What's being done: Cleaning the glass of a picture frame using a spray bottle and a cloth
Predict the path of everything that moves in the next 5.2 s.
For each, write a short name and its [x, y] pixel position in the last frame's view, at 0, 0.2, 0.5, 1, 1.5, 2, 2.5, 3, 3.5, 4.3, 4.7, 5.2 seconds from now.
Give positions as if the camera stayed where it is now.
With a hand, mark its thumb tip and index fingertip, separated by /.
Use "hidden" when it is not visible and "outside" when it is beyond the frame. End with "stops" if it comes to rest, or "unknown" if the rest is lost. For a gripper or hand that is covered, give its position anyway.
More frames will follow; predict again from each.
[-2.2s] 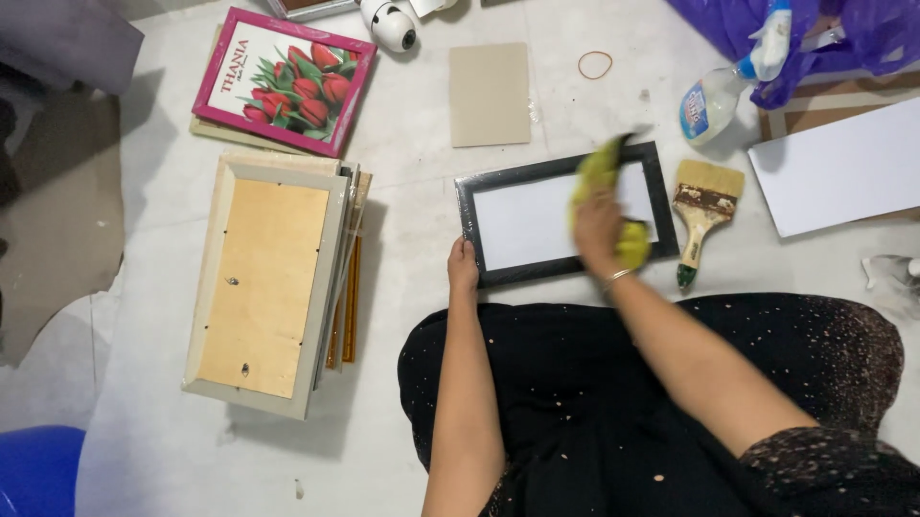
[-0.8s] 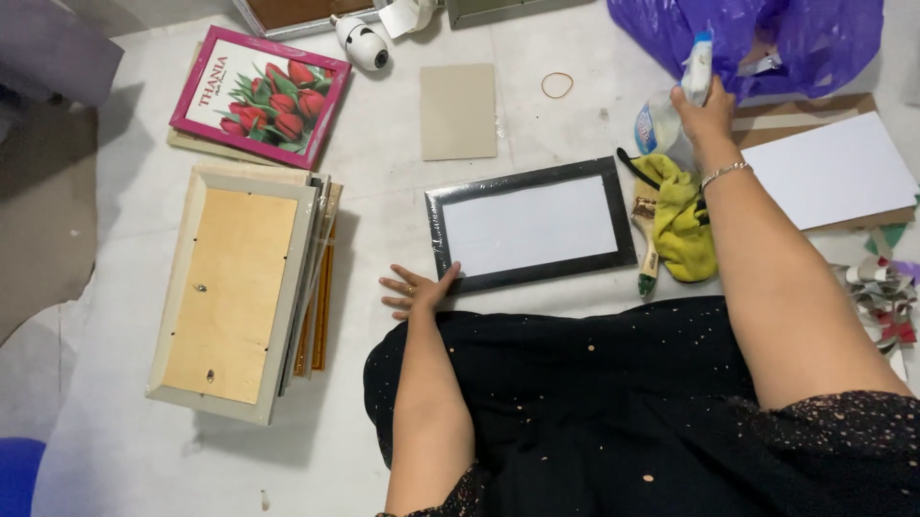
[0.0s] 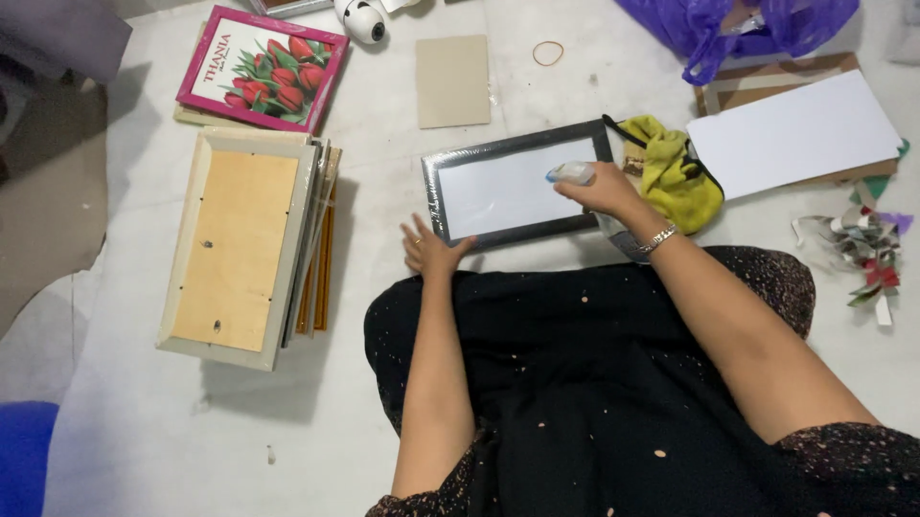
yellow cloth with black trim: [671, 172] [671, 172] [671, 172] [671, 172] [671, 172] [671, 172] [670, 177] [574, 189] [606, 186] [600, 165] [472, 204] [611, 147]
clear spray bottle with blue and white nozzle: [601, 205] [613, 228] [656, 239] [710, 215] [740, 110] [688, 80] stops
left hand: [475, 239]/[413, 214] [500, 264]/[453, 219] [508, 286]/[479, 257] [545, 296]/[518, 302] [532, 270]/[503, 253] [531, 293]/[505, 255] [508, 256]/[503, 256] [471, 258]/[425, 219] [454, 262]/[426, 213] [435, 248]/[426, 202] [429, 247]/[423, 206] [426, 243]/[427, 190]
right hand: [553, 190]/[569, 191] [563, 202]/[577, 210] [614, 183]/[632, 172] [708, 167]/[736, 137] [741, 96]/[773, 67] [695, 66]/[712, 50] [675, 154]/[676, 132] [532, 192]/[537, 183] [591, 196]/[580, 177] [584, 175]/[587, 158] [453, 211]/[442, 197] [586, 143]/[597, 125]

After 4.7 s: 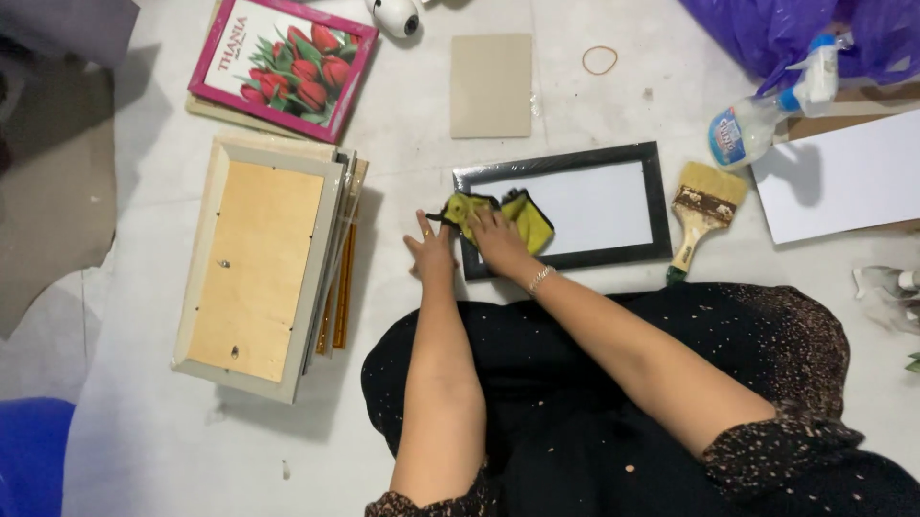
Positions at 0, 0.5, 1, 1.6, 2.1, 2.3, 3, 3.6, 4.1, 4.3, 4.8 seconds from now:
yellow cloth with black trim: [499, 220] [654, 164] [517, 198] [528, 200] [652, 209] [605, 222] [653, 215] [618, 212] [499, 229] [540, 193] [574, 198]
right hand: [480, 234]/[469, 218] [630, 166]/[645, 146] [506, 211]/[498, 197] [504, 214]/[499, 197] [635, 219]/[638, 197] [583, 228]/[585, 222] [626, 232]/[628, 211] [595, 218]/[603, 211] [479, 241]/[465, 224] [517, 199]/[510, 192] [555, 210]/[555, 200]

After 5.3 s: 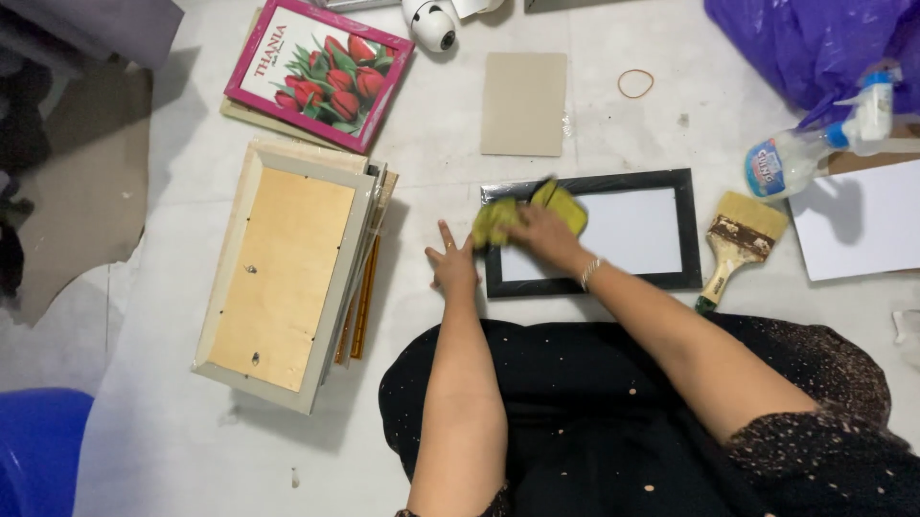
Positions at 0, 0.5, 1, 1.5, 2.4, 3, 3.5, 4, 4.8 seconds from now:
yellow cloth with black trim: [529, 217] [555, 256] [575, 258] [652, 221] [698, 265] [581, 208] [686, 228] [529, 252] [554, 253]
left hand: [471, 279]/[471, 232] [468, 276]/[474, 221] [471, 276]/[474, 220] [474, 274]/[475, 219] [478, 273]/[479, 219] [478, 274]/[478, 218] [476, 276]/[477, 219] [476, 272]/[482, 225] [590, 267]/[561, 241]
right hand: [515, 235]/[502, 230] [553, 287]/[538, 273] [560, 288]/[548, 275] [612, 215]/[629, 215] [671, 275]/[674, 252] [558, 206]/[560, 194] [663, 212]/[680, 208] [503, 274]/[493, 248] [597, 262]/[588, 223]

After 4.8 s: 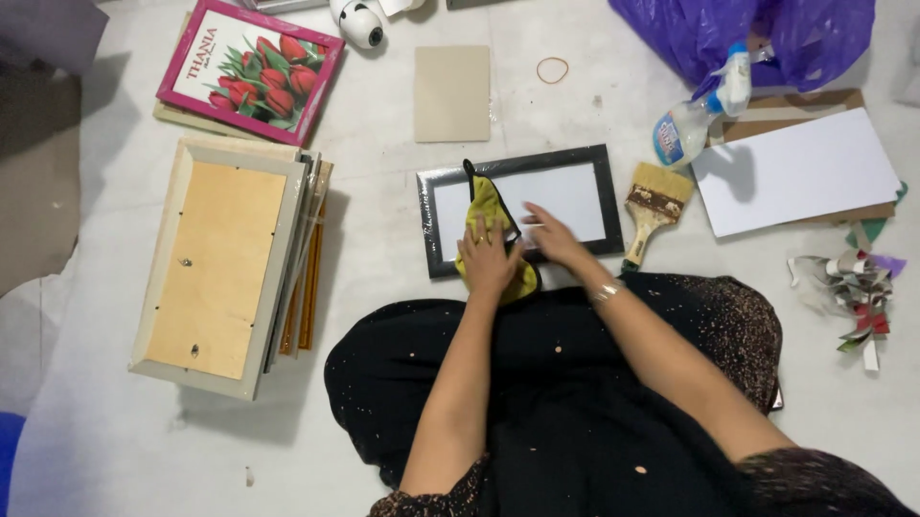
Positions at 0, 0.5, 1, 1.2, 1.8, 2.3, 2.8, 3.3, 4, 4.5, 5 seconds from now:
yellow cloth with black trim: [492, 233] [456, 211] [469, 237] [440, 229] [451, 204] [564, 213] [579, 197] [553, 174] [463, 218] [535, 237] [543, 245]
left hand: [524, 243]/[498, 221] [460, 209]/[454, 188] [473, 234]/[473, 219] [449, 229]/[429, 210] [459, 189]/[438, 174] [563, 215]/[566, 201] [583, 211]/[583, 192] [554, 181]/[552, 162] [466, 222]/[455, 216] [528, 240]/[531, 235] [551, 256]/[553, 240]
right hand: [530, 237]/[521, 202] [612, 239]/[618, 208] [616, 239]/[619, 211] [615, 237]/[618, 210] [624, 233]/[626, 207] [628, 238]/[624, 210] [622, 236]/[619, 211] [616, 237]/[615, 211] [621, 237]/[616, 209] [627, 244]/[610, 213] [626, 244]/[613, 212]

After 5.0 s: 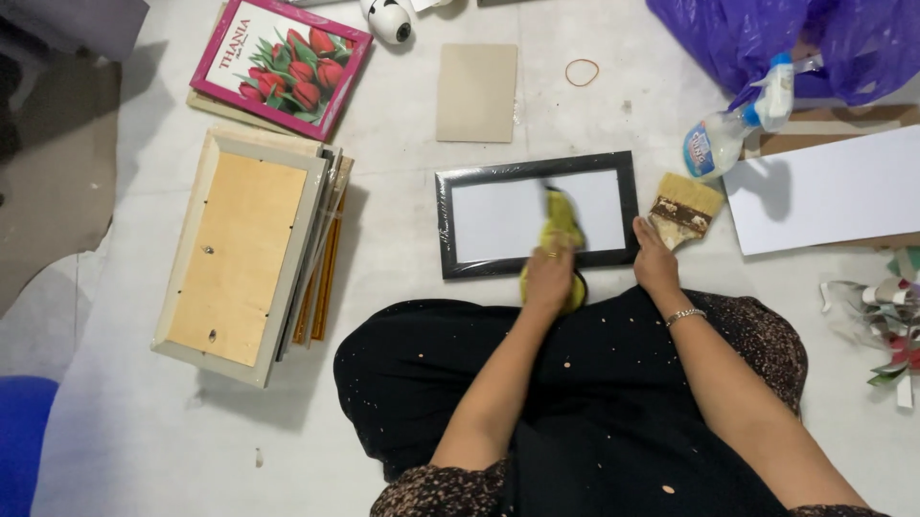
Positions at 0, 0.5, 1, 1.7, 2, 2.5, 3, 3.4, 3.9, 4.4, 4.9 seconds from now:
yellow cloth with black trim: [558, 247] [467, 229] [510, 247] [580, 243] [517, 182] [597, 248] [614, 206] [612, 222] [527, 189] [556, 232] [486, 244]
left hand: [565, 259]/[569, 242] [472, 230]/[467, 201] [516, 266]/[520, 239] [578, 255]/[590, 237] [527, 194]/[525, 158] [593, 259]/[614, 232] [634, 228]/[633, 187] [617, 224]/[631, 195] [520, 191]/[529, 163] [559, 226]/[548, 220] [473, 248]/[478, 241]

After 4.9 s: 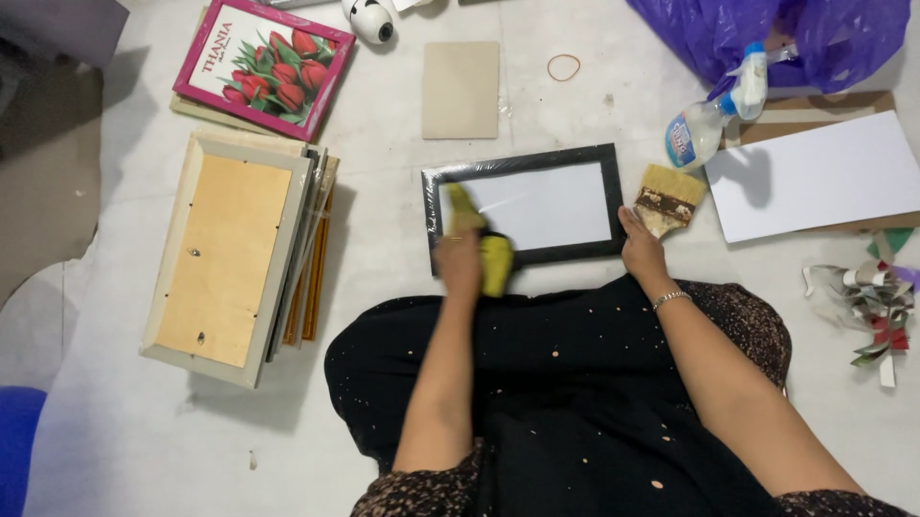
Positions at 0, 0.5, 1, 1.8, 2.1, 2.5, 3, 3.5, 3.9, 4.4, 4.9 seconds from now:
yellow cloth with black trim: [476, 238] [568, 235] [569, 240] [472, 230] [461, 231] [604, 182] [495, 249] [564, 219] [479, 202] [613, 190] [640, 223]
left hand: [464, 242]/[468, 236] [596, 250]/[575, 211] [434, 242]/[403, 231] [427, 242]/[402, 232] [426, 244]/[400, 232] [426, 240]/[399, 230] [425, 241]/[399, 229] [432, 235]/[401, 228] [433, 234]/[399, 227] [434, 236]/[399, 227] [447, 253]/[416, 232]
right hand: [632, 239]/[617, 207] [625, 239]/[613, 209] [543, 248]/[566, 216] [436, 229]/[429, 223] [443, 239]/[434, 227] [592, 186]/[598, 156] [477, 258]/[463, 242] [542, 211]/[543, 197] [453, 205]/[444, 190] [593, 190]/[597, 176] [620, 253]/[627, 223]

